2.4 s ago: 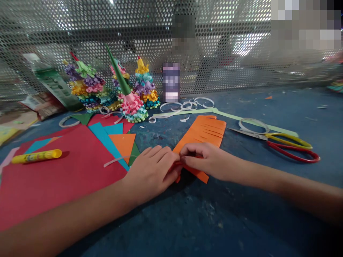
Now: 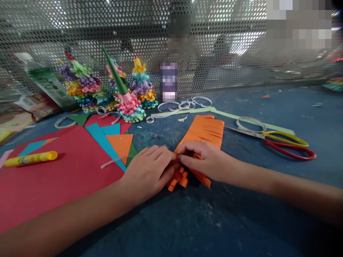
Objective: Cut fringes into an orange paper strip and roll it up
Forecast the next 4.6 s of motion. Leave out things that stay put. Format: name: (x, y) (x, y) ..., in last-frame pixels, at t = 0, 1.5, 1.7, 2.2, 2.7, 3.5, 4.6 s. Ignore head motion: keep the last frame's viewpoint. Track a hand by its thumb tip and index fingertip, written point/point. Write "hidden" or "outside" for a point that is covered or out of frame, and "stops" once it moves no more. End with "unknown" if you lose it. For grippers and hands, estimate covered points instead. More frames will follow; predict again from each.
fringed orange paper strip: (192, 138) (180, 138) stops
left hand: (177, 165)/(172, 164) (176, 159)/(174, 160) (175, 159)/(175, 159) (176, 157)/(175, 160) (176, 163)/(177, 161) stops
right hand: (180, 158)/(179, 162) (184, 159)/(183, 161) (184, 157)/(183, 159) (181, 158)/(180, 159) (186, 160)/(187, 161) (186, 160)/(184, 162) (185, 160)/(183, 162)

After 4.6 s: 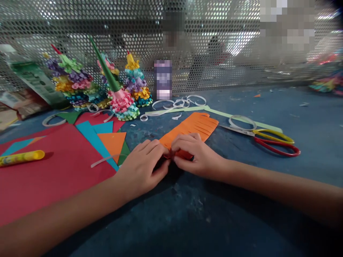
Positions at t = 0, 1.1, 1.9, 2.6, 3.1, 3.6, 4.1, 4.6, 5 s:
fringed orange paper strip: (174, 136) (175, 136) (177, 136) (180, 134) (185, 132) (184, 133) (186, 132) (171, 135) (169, 136)
left hand: (167, 160)/(167, 161) (168, 160)/(164, 161) (167, 161)/(167, 159) (168, 162)/(166, 161) (167, 161)/(165, 160) (167, 163)/(164, 163) (165, 159)/(164, 158) (163, 160)/(158, 154) (161, 159)/(159, 159)

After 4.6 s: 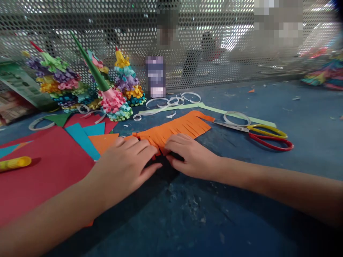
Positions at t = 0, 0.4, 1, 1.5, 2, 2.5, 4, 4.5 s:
fringed orange paper strip: (164, 134) (163, 136) (162, 139) (160, 139) (163, 141) (162, 142) (164, 143) (162, 145)
left hand: (157, 161)/(152, 155) (155, 160)/(153, 160) (161, 159)/(160, 163) (162, 160)/(159, 168) (156, 163)/(159, 165) (155, 169)/(156, 174) (158, 169)/(157, 167) (156, 171)/(161, 166)
right hand: (171, 157)/(166, 159) (170, 157)/(165, 159) (164, 162)/(166, 163) (165, 165)/(164, 164) (168, 161)/(169, 165) (167, 166)/(165, 167) (171, 159)/(166, 163) (168, 162)/(167, 167)

